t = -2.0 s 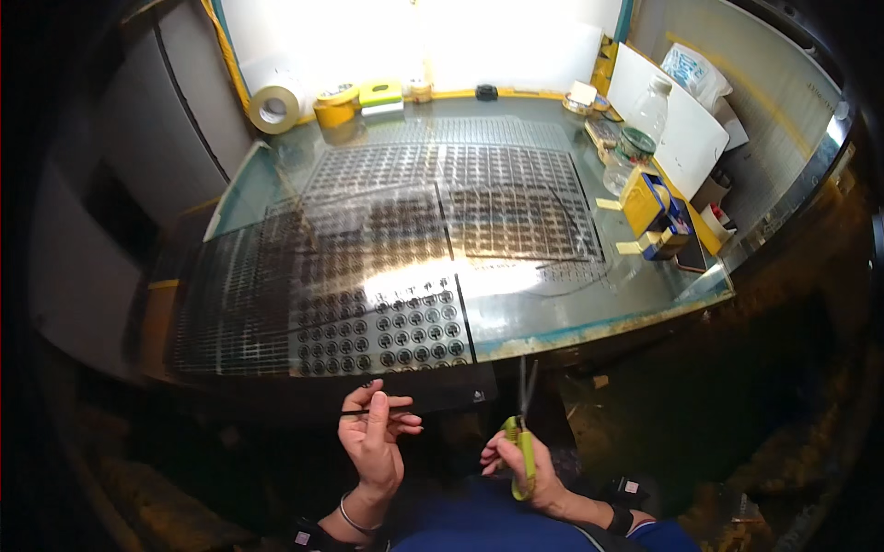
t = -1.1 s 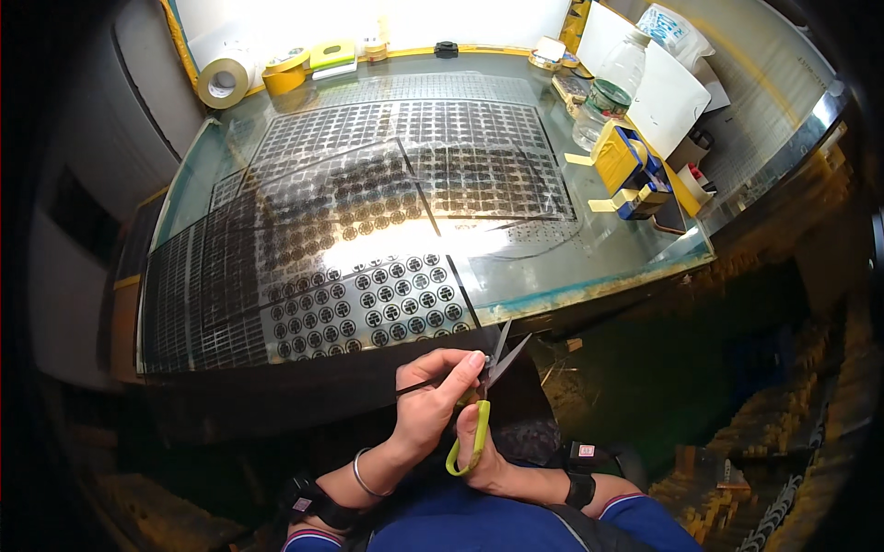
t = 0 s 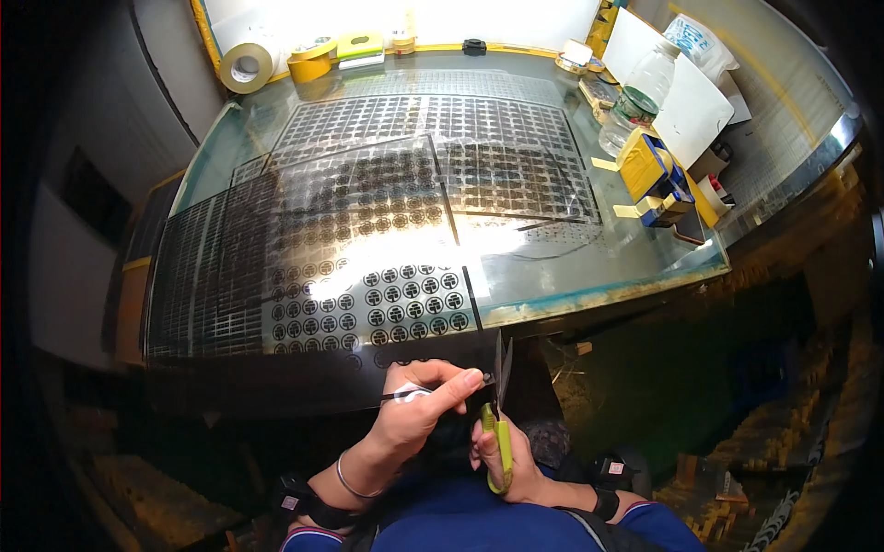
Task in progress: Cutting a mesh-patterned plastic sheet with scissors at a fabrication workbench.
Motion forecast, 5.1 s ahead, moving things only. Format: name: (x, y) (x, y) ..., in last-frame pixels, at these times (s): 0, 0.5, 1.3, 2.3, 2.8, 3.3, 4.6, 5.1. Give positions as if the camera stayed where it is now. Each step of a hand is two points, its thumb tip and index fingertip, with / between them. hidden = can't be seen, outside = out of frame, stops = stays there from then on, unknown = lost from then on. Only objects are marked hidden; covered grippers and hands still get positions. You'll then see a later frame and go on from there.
green-handled scissors: (497, 414) (502, 422) (504, 426) (511, 425) (514, 421) (524, 415) (542, 383) (551, 362)
clear plastic sheet with circle and fine grid patterns: (301, 273) (298, 274) (287, 280) (292, 295) (298, 304) (309, 314) (333, 339) (341, 341)
left hand: (475, 377)/(477, 386) (469, 388)/(473, 398) (463, 379)/(472, 381) (483, 418)/(489, 426) (492, 434)/(496, 444) (507, 450)/(506, 462) (525, 478)/(524, 486) (526, 484)/(525, 492)
right hand: (484, 433)/(475, 436) (478, 448)/(491, 448) (479, 447)/(496, 455) (485, 444)/(500, 454) (493, 441)/(502, 449) (502, 439)/(506, 434) (521, 393)/(524, 405) (528, 379)/(530, 392)

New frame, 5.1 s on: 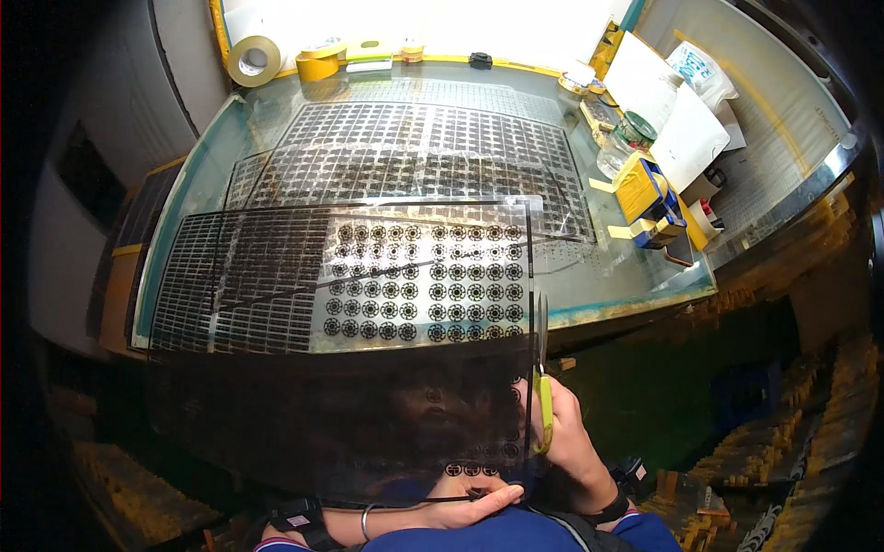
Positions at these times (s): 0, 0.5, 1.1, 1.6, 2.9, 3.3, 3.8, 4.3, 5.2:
green-handled scissors: (543, 374) (557, 354) (570, 336) (584, 321) (482, 415) (487, 408) (489, 405) (488, 429) (491, 400)
clear plastic sheet with circle and fine grid patterns: (334, 345) (344, 344) (356, 345) (366, 342) (299, 243) (309, 253) (310, 257) (316, 259) (215, 218)
left hand: (515, 493)/(513, 501) (519, 497)/(515, 507) (521, 499)/(513, 510) (524, 499)/(511, 514) (386, 394)/(398, 378) (467, 373)/(473, 379) (476, 385)/(478, 382) (463, 397)/(466, 410) (162, 385)/(146, 361)
right hand: (520, 390)/(521, 403) (531, 363)/(535, 384) (552, 343)/(545, 362) (564, 329)/(561, 345) (459, 431)/(461, 445) (473, 424)/(448, 418) (471, 421)/(448, 393) (488, 449)/(456, 450) (468, 417)/(465, 421)

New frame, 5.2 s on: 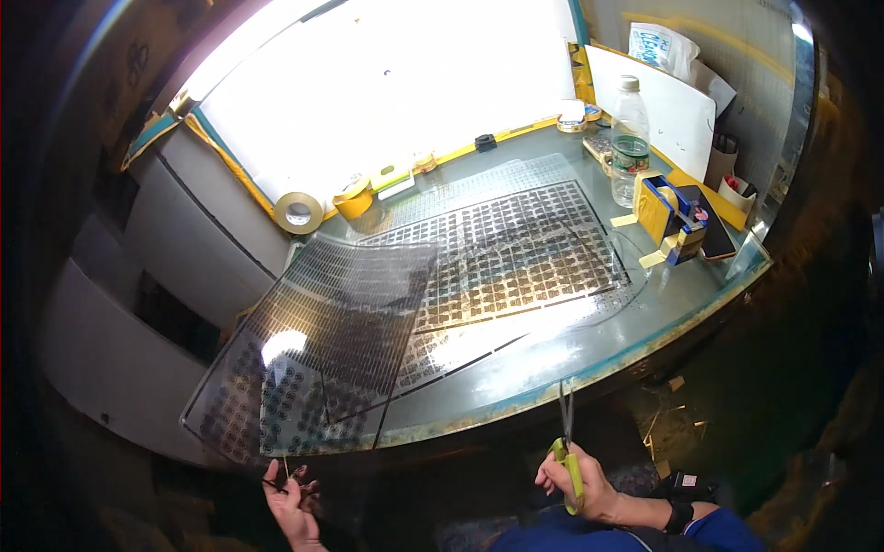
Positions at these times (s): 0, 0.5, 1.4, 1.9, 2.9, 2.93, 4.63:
green-handled scissors: (568, 448) (627, 387) (575, 458) (576, 451) (569, 465) (569, 465) (579, 473)
clear plastic sheet with circle and fine grid patterns: (315, 352) (382, 372) (403, 383) (403, 384) (402, 383) (401, 384) (394, 394)
left hand: (293, 479)/(276, 463) (238, 440)/(215, 423) (540, 420)/(551, 428) (550, 423)/(559, 435) (544, 435)/(546, 459) (543, 437)/(545, 458) (547, 456)/(549, 466)
right hand: (546, 467)/(549, 471) (582, 412)/(593, 403) (557, 470)/(544, 471) (559, 461)/(546, 458) (556, 478)/(542, 479) (557, 479)/(544, 482) (560, 491)/(574, 495)

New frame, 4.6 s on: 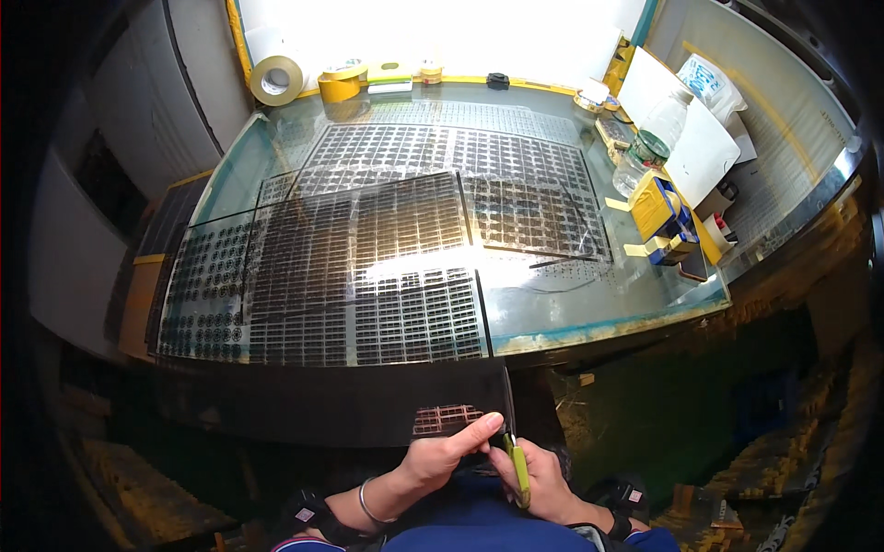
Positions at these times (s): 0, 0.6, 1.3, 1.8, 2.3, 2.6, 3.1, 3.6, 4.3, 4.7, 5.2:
green-handled scissors: (512, 442) (522, 436) (536, 425) (544, 414) (555, 397) (561, 390) (572, 373) (584, 355) (613, 325) (609, 334) (488, 433)
clear plastic sheet with circle and fine grid patterns: (329, 304) (337, 311) (349, 330) (356, 342) (366, 345) (372, 349) (380, 352) (387, 354) (400, 351) (415, 305) (347, 261)
left hand: (492, 415)/(491, 427) (503, 438)/(508, 451) (521, 463)/(521, 478) (527, 483)/(532, 491) (532, 494)/(538, 505) (533, 496)/(541, 510) (532, 501)/(538, 520) (527, 507)/(534, 525) (528, 508)/(532, 521) (441, 484)/(443, 489) (429, 388)/(445, 386)
right hand: (491, 457)/(503, 465) (502, 453)/(507, 461) (518, 445)/(525, 451) (526, 431)/(530, 439) (535, 412)/(536, 423) (542, 405)/(541, 416) (552, 386)/(550, 400) (562, 368)/(560, 381) (597, 332)/(587, 346) (581, 340)/(574, 360) (466, 443)/(465, 457)

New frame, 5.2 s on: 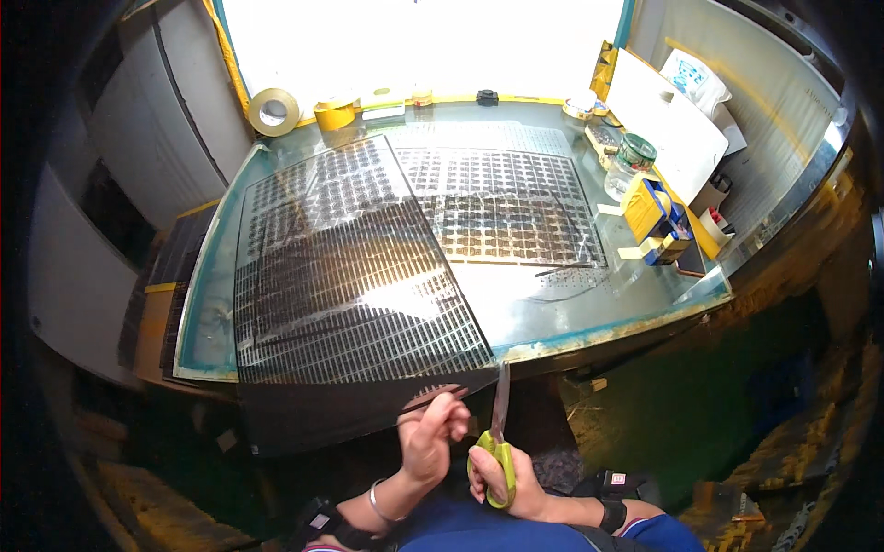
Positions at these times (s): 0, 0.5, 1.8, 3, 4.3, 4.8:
green-handled scissors: (496, 440) (512, 424) (535, 417) (566, 285) (609, 266) (607, 281)
clear plastic sheet with circle and fine grid patterns: (352, 283) (353, 293) (301, 285) (446, 206) stops
clear plastic sheet with bar and circle patterns: hidden hidden hidden (142, 348) (180, 342) (128, 320)
left hand: (436, 399)/(452, 396) (493, 399)/(502, 402) (278, 418)/(253, 404) (285, 349)/(272, 327) (215, 393)/(216, 397) (215, 337)/(209, 321)
right hand: (474, 450)/(475, 464) (497, 435)/(475, 426) (526, 429)/(505, 435) (551, 307)/(569, 295) (581, 272)/(585, 290) (590, 269)/(591, 270)

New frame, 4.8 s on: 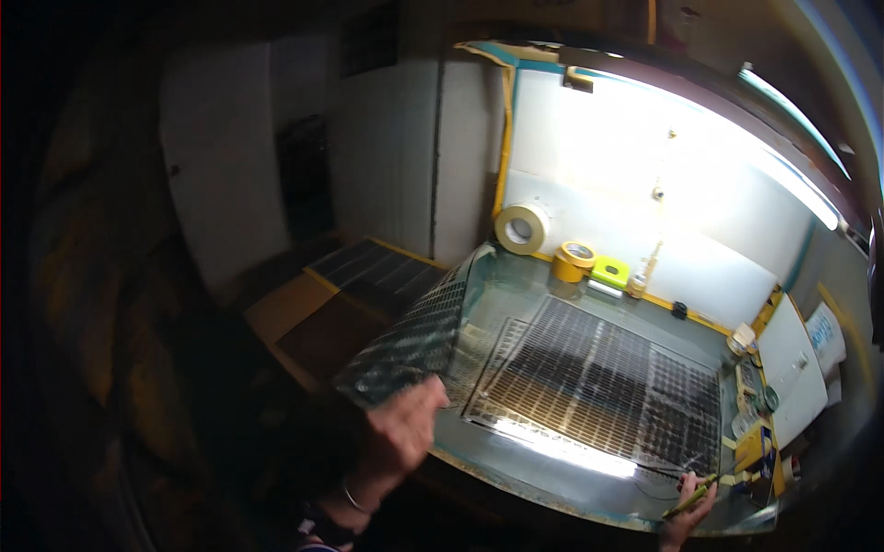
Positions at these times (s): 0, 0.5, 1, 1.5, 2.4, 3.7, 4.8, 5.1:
green-handled scissors: (702, 490) (595, 550) (637, 537) (687, 532) (653, 538) outside outside outside
clear plastic sheet with bar and circle patterns: (401, 352) (549, 413) (569, 442) (577, 454) stops
left hand: (432, 402)/(439, 390) outside/(583, 534) outside (401, 462)/(421, 476) (417, 481)/(423, 478) (591, 535)/(590, 540) (605, 544)/outside (595, 547)/outside
right hand: (696, 478)/(695, 480) outside/(573, 545) (606, 542)/(605, 543) (666, 533)/(663, 534) (626, 543)/(629, 547) outside outside outside

